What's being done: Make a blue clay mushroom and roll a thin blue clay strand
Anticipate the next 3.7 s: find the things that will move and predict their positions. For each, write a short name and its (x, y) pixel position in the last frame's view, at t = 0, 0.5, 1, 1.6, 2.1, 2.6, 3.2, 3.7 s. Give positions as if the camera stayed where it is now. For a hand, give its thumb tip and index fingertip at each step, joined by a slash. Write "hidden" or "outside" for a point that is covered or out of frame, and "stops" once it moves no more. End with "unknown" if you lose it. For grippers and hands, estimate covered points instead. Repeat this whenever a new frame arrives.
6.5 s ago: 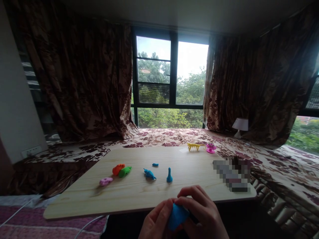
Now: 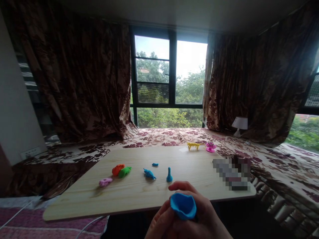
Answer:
blue clay mushroom cap: (183, 206) (184, 208) (184, 205) (184, 204) (185, 206) (185, 204) (184, 204) (188, 201)
right hand: (173, 227)/(170, 208) (176, 226)/(172, 201) (177, 222)/(172, 202) (177, 225)/(176, 191) (175, 226)/(174, 195) (177, 222)/(174, 195) (178, 220)/(176, 197) (182, 210)/(179, 181)

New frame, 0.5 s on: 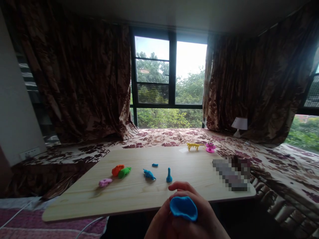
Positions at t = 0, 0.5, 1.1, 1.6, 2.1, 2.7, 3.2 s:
blue clay mushroom cap: (183, 208) (184, 205) (184, 204) (185, 207) (184, 204) (184, 204) (187, 202)
right hand: (176, 226)/(171, 201) (176, 222)/(172, 203) (177, 225)/(176, 191) (175, 226)/(174, 195) (177, 222)/(174, 195) (178, 220)/(176, 197) (182, 210)/(179, 181)

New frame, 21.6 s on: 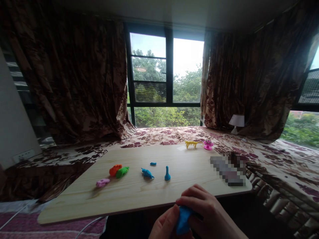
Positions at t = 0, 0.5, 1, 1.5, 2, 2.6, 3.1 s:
blue clay mushroom cap: (183, 219) (172, 202) (171, 203) (172, 203) (172, 198) (165, 204) (167, 208)
right hand: (187, 214)/(176, 203) (173, 235)/(170, 204) outside/(171, 214) outside/(170, 220) (171, 225)/(172, 217) (173, 219)/(167, 211) (171, 227)/(172, 220)

